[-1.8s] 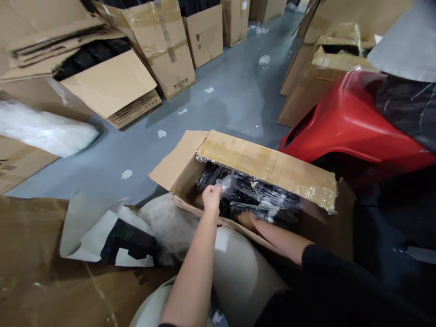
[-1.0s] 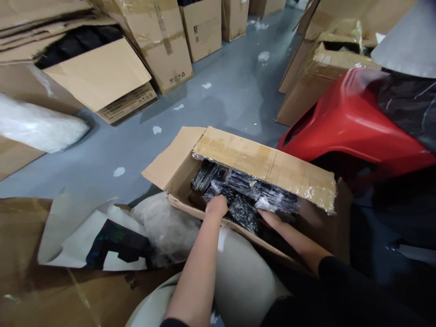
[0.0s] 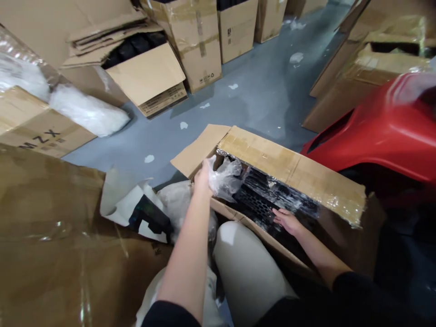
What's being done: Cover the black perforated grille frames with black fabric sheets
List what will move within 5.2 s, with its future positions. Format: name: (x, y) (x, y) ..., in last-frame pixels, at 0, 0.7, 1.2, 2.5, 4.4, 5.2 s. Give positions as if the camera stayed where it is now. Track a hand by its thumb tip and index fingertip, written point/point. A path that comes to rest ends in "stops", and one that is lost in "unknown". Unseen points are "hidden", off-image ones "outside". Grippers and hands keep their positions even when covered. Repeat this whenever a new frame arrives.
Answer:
clear plastic wrap: (225, 179) (193, 195) (194, 214) (194, 214) hidden hidden
black perforated grille frame: (258, 202) hidden hidden (258, 190) hidden hidden
left hand: (212, 162)/(213, 165) (185, 190)/(181, 193) (235, 193)/(231, 190) (212, 160)/(210, 169) unknown
right hand: (273, 210)/(276, 213) (236, 180)/(238, 178) (246, 186)/(241, 183) (268, 201)/(270, 205) unknown

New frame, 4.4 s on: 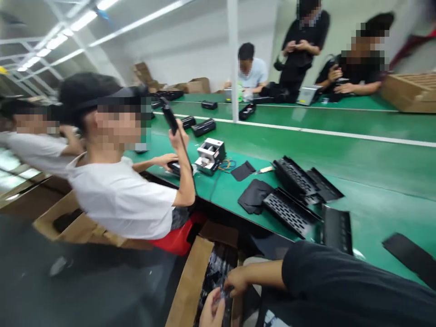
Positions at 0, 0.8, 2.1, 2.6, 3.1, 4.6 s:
fabric-lined black grille frame: (326, 184) (326, 184) (415, 197) (422, 203) stops
fabric-lined black grille frame: (337, 229) (337, 229) (325, 229) (357, 208) (378, 192) (381, 188)
black perforated grille frame: (290, 213) (287, 202) (283, 189) (283, 189) (283, 189) (322, 216)
black fabric sheet: (411, 257) (411, 257) (411, 257) (411, 257) hidden outside
right hand: (234, 301)/(225, 297) (317, 205)/(309, 203) (431, 219)/(426, 222) (433, 230)/outside unknown

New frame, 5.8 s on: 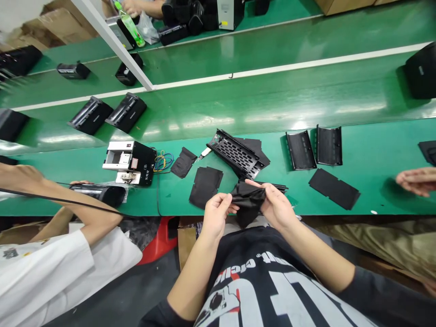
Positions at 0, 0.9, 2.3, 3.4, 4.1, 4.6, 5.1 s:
black perforated grille frame: (267, 189) (267, 189) (261, 195) (266, 196) (276, 196) (334, 190) (336, 188)
black fabric sheet: (247, 200) (232, 195) (259, 199) (265, 199) (275, 198) (333, 192) (336, 190)
black fabric sheet: hidden (266, 223) (292, 222) (301, 223) (306, 225) (313, 219) (322, 224)
left hand: (231, 196)/(229, 202) (216, 181)/(228, 183) (242, 194)/(240, 195) (245, 195)/(238, 187) (250, 189)/(248, 181) (224, 186)/(223, 182) (205, 195)/(200, 188)
right hand: (265, 188)/(261, 192) (257, 191)/(236, 193) (278, 200)/(281, 202) (288, 197)/(290, 197) (301, 201)/(298, 201) (335, 208)/(332, 211) (345, 206)/(337, 210)

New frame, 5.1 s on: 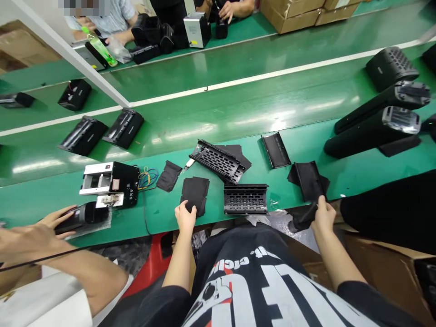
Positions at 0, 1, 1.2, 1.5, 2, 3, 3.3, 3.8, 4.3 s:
black fabric sheet: (304, 216) (245, 206) (245, 210) (243, 203) (242, 214) (242, 191) (256, 187) (272, 174) (253, 188)
black fabric sheet: hidden hidden hidden hidden hidden (215, 194) (200, 190) (204, 196) (202, 196)
left hand: (194, 206)/(189, 200) (242, 208)/(241, 204) (237, 205)/(237, 202) (229, 201)/(232, 204) (233, 204)/(238, 200) (204, 190)/(204, 184) (187, 188)/(186, 183) (207, 184)/(202, 178) (239, 189)/(250, 189)
right hand: (318, 196)/(314, 201) (266, 196)/(247, 196) (255, 208)/(248, 201) (255, 204)/(252, 206) (254, 197)/(244, 202) (260, 186)/(259, 190) (279, 179)/(277, 182) (283, 172)/(283, 170) (264, 179)/(263, 172)

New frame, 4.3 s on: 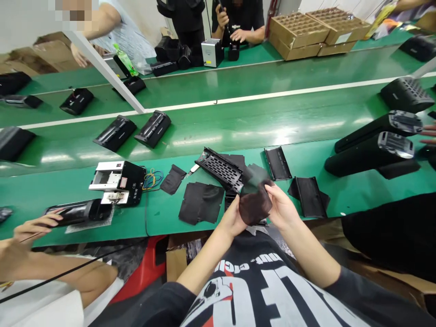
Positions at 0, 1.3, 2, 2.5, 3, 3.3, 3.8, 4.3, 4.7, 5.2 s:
black perforated grille frame: (232, 202) (232, 202) (252, 205) (256, 194) (254, 192) (256, 191) (256, 190) (256, 189) stops
black fabric sheet: (255, 195) (247, 207) (252, 207) (256, 197) (255, 195) (256, 195) (256, 194) (255, 192) stops
left hand: (241, 195)/(251, 196) (230, 206)/(227, 205) (235, 208)/(232, 201) (228, 197)/(220, 191) (225, 192)/(219, 190) (225, 193)/(218, 190) (224, 193)/(218, 189) (221, 191)/(216, 187) stops
right hand: (266, 187)/(265, 181) (257, 209)/(255, 204) (268, 210)/(270, 211) (272, 195)/(271, 195) (277, 188)/(276, 192) (277, 188)/(276, 194) (277, 187)/(275, 191) (276, 186)/(273, 189) (275, 183)/(271, 186) (275, 181)/(272, 185)

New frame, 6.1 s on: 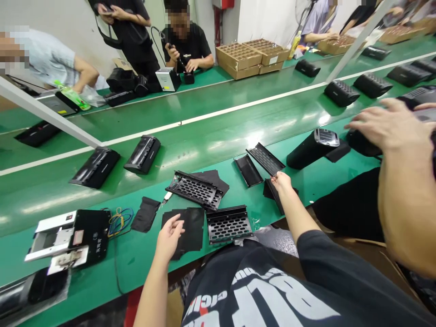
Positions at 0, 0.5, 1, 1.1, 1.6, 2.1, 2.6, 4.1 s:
black perforated grille frame: (266, 159) (262, 160) (256, 168) (252, 170) (252, 170) (252, 170) hidden hidden
black fabric sheet: (266, 161) (262, 162) (257, 169) (252, 172) (252, 172) (252, 172) hidden hidden
black fabric sheet: (189, 227) (189, 227) (189, 227) (189, 227) (186, 231) (208, 247) (245, 209) (230, 235)
left hand: (182, 223)/(180, 216) (169, 243)/(171, 237) (171, 247)/(162, 243) (172, 247)/(163, 244) (188, 245)/(186, 247) (198, 247)/(196, 243) (208, 231)/(208, 228) (216, 237)/(207, 234)
right hand: (276, 172)/(275, 173) (268, 169)/(266, 171) (270, 168)/(268, 168) (265, 171)/(264, 169) (219, 219)/(216, 216) (216, 235)/(202, 246) (236, 224)/(230, 215) (249, 224)/(248, 220)

